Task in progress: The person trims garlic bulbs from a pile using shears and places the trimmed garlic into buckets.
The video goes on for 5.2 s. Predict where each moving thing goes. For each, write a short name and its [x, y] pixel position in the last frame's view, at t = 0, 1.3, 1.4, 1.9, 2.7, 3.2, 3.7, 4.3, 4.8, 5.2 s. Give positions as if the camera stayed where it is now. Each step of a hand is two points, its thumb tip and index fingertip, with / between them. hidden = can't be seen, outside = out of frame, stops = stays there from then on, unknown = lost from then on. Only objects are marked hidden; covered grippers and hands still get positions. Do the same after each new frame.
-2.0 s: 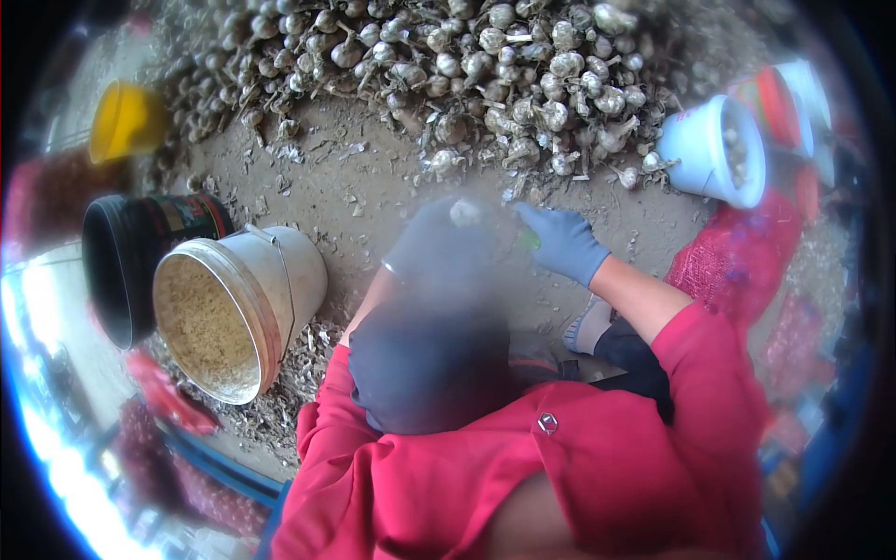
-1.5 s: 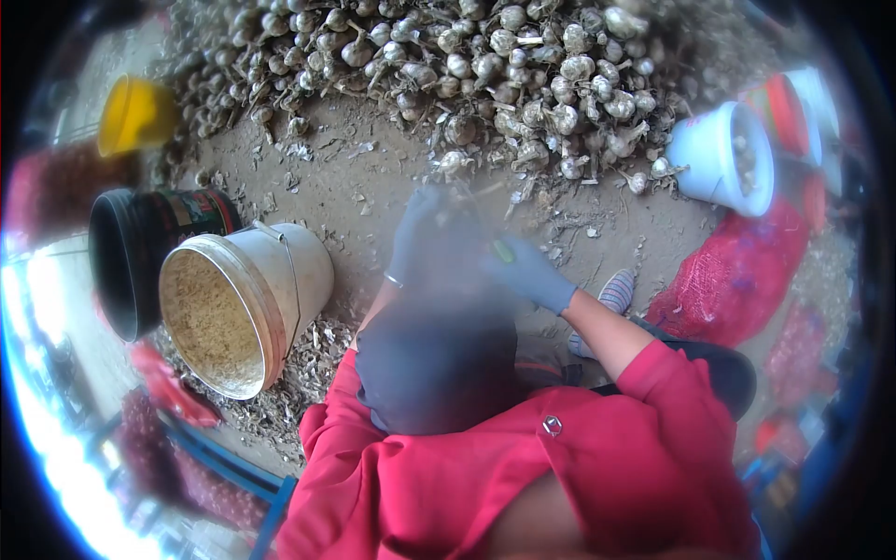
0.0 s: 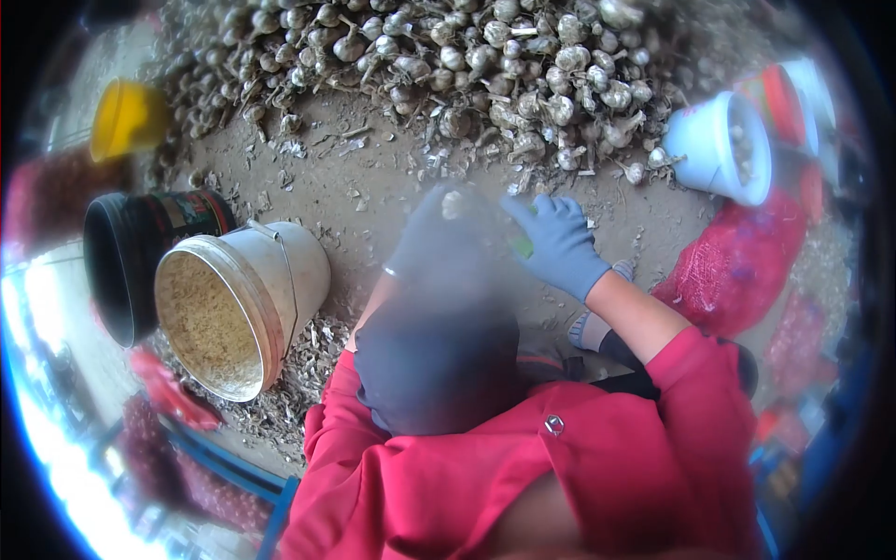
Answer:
green-handled shears: [512, 235] [536, 241] [537, 234] [508, 223] [516, 232] [508, 233] [480, 141] [515, 214] [511, 242] [522, 235]
garlic bulb: [528, 146] [446, 170] [423, 166] [440, 195] [462, 208] [450, 213] [198, 324] hidden hidden hidden
garlic bulb: [454, 122] [454, 122] [454, 122] [454, 122] [454, 122] [454, 122] [452, 123] [424, 190] [460, 215] [464, 221]
left hand: [487, 230]/[467, 193] [421, 170]/[449, 165] [416, 173]/[429, 160] [471, 214]/[441, 170] [490, 229]/[465, 192] [472, 241]/[445, 201] [317, 227]/[335, 198] [451, 202]/[427, 169] [480, 241]/[462, 198] [480, 238]/[471, 202]
right hand: [517, 240]/[509, 197] [524, 267]/[523, 263] [522, 262]/[524, 262] [497, 247]/[499, 239] [523, 241]/[519, 213] [513, 243]/[517, 222] [495, 150]/[500, 137] [513, 232]/[520, 206] [520, 253]/[515, 216] [526, 243]/[527, 224]

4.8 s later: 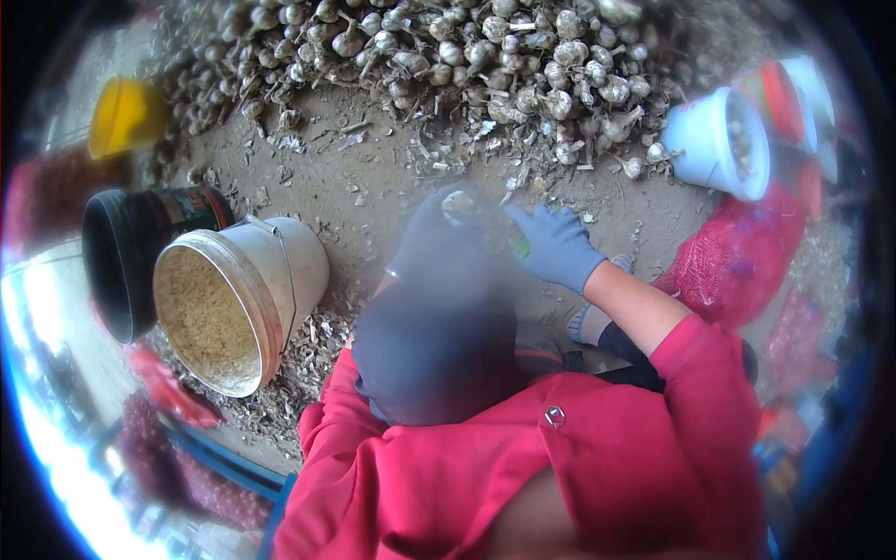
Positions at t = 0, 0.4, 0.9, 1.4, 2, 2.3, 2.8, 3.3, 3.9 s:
green-handled shears: [510, 235] [521, 228] [528, 145] [522, 213] [529, 228] [529, 229] [548, 224] [587, 179] [567, 236]
garlic bulb: [459, 207] [463, 213] [185, 304] hidden hidden hidden hidden hidden hidden
garlic bulb: [501, 108] [501, 108] [501, 108] [448, 165] [463, 187] [472, 199] [472, 203] [210, 325] hidden
garlic bulb: [566, 153] [566, 153] [566, 153] [566, 153] [566, 153] [566, 153] [566, 153] [570, 152] [499, 196]
left hand: [479, 234]/[461, 192] [480, 230]/[470, 195] [286, 243]/[311, 185] [451, 170]/[454, 151] [492, 213]/[466, 166] [491, 228]/[474, 187] [483, 217]/[482, 196] [311, 226]/[334, 181] [510, 206]/[504, 184]
right hand: [519, 246]/[514, 209] [524, 236]/[526, 217] [522, 160]/[532, 161] [510, 232]/[510, 232] [533, 233]/[533, 189] [539, 236]/[532, 197] [549, 239]/[554, 216] [584, 192]/[596, 187] [560, 247]/[564, 234]

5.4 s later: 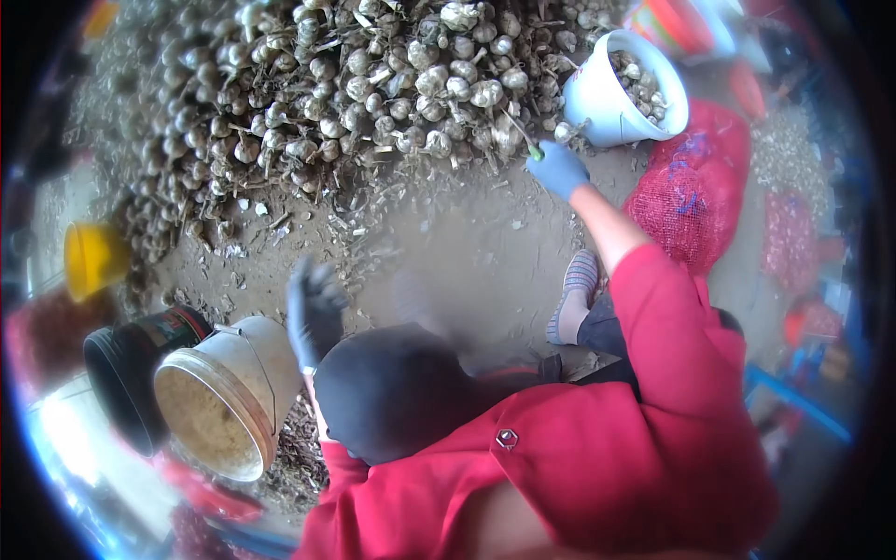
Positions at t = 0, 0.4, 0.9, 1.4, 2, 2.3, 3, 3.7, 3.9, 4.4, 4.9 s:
green-handled shears: [529, 144] [478, 256] [471, 266] [480, 262] [514, 211] [505, 230] [479, 282] [479, 259] [470, 260] [475, 237] [461, 275]
garlic bulb: [504, 133] [394, 228] [408, 255] [411, 258] [241, 307] hidden hidden hidden hidden hidden hidden
garlic bulb: hidden [506, 137] [506, 137] [506, 137] [506, 137] [484, 169] [425, 257] [426, 238] [428, 241] [415, 245] [414, 250]
left hand: [293, 279]/[310, 255] [393, 234]/[415, 225] [438, 278]/[417, 238] [431, 276]/[419, 250] [247, 341]/[243, 295] [226, 348]/[233, 294] [434, 261]/[433, 244] [437, 268]/[419, 224] [436, 274]/[421, 230] [424, 269]/[419, 231] [421, 284]/[415, 259]
right hand: [532, 159]/[538, 156] [469, 274]/[474, 274] [481, 272]/[464, 236] [486, 273]/[478, 252] [504, 229]/[512, 232] [495, 203]/[503, 201] [504, 295]/[496, 273] [489, 264]/[471, 224] [482, 265]/[461, 225] [483, 252]/[470, 223] [477, 282]/[466, 258]

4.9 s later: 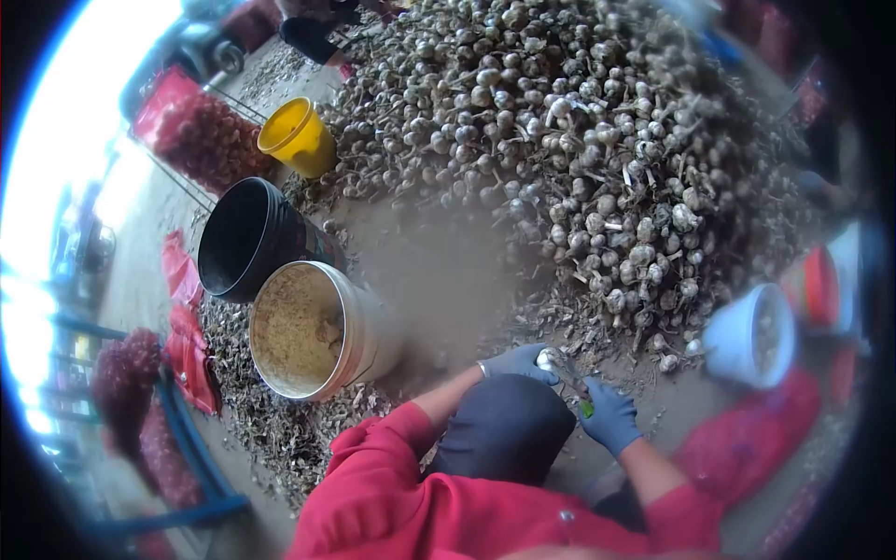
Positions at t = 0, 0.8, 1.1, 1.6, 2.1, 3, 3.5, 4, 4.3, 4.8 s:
green-handled shears: [578, 395] [599, 389] [575, 379] [663, 385] [644, 387] [598, 391] [591, 400] [581, 403] stops
garlic bulb: [550, 360] [526, 325] [536, 337] hidden hidden hidden hidden hidden hidden hidden
garlic bulb: [657, 341] [657, 341] [657, 341] [657, 341] [621, 346] [544, 353] [555, 369] [551, 380] [547, 377] [543, 376]
left hand: [556, 380]/[560, 363] [528, 308]/[545, 310] [542, 321]/[554, 323] [355, 283]/[349, 269] [529, 336]/[534, 336] [563, 373]/[568, 358] [556, 381]/[570, 361] [558, 380]/[565, 374] [562, 389]/[572, 372] [565, 390]/[584, 372]
right hand: [584, 407]/[590, 386] [581, 396]/[583, 387] [564, 383]/[565, 376] [654, 397]/[663, 397] [626, 384]/[628, 383] [594, 410]/[601, 399] [593, 409]/[604, 376] [582, 410]/[592, 385] [581, 414]/[589, 397] [586, 414]/[594, 406]

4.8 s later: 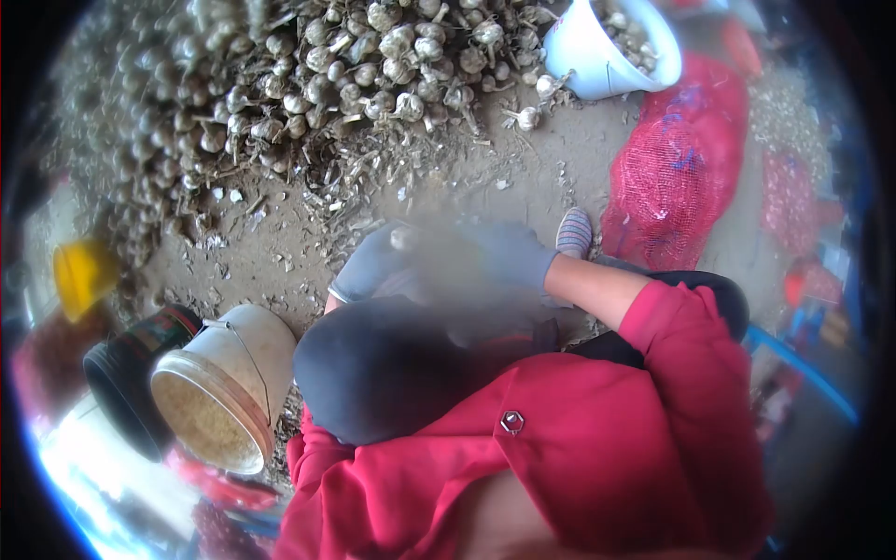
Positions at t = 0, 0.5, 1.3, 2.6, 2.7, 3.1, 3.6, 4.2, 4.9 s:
green-handled shears: [455, 241] [536, 175] [447, 234] [498, 182] [528, 148] [538, 120] [462, 226] [452, 211] [492, 183]
garlic bulb: [528, 119] [528, 119] [411, 206] [233, 299] [169, 371] hidden hidden hidden hidden
garlic bulb: hidden hidden [500, 97] [500, 97] [500, 97] [515, 106] [391, 203] [358, 214] [230, 301]
left hand: [416, 258]/[424, 217] [380, 232]/[387, 218] [418, 237]/[404, 204] [231, 312]/[212, 286] [172, 370]/[152, 362] [206, 338]/[190, 326] [415, 228]/[406, 189] [372, 227]/[371, 196] [218, 296]/[220, 283]
right hand: [469, 252]/[472, 235] [518, 157]/[523, 165] [458, 240]/[445, 202] [494, 196]/[503, 183] [533, 156]/[541, 141] [552, 116]/[556, 109] [469, 230]/[454, 193] [451, 224]/[452, 200] [495, 195]/[502, 178]

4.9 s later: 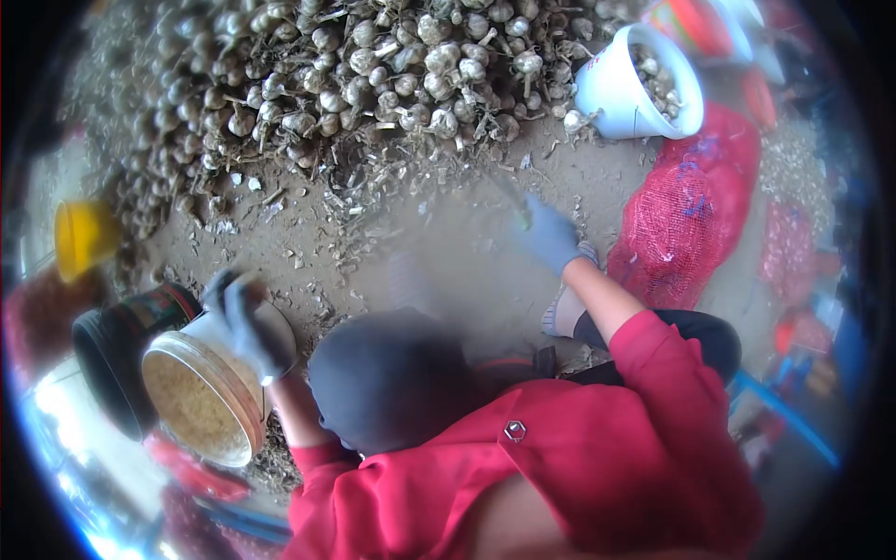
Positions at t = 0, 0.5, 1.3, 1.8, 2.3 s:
green-handled shears: [515, 210] [521, 180] [466, 255] [470, 253] [584, 172]
garlic bulb: hidden [468, 147] [391, 231] [401, 249] hidden
left hand: [236, 284]/[239, 270] [315, 274]/[313, 259] [423, 256]/[397, 212] [427, 264]/[416, 232] [163, 359]/[141, 360]
right hand: [517, 221]/[525, 206] [514, 196]/[520, 195] [473, 261]/[463, 218] [478, 259]/[468, 236] [570, 186]/[582, 181]

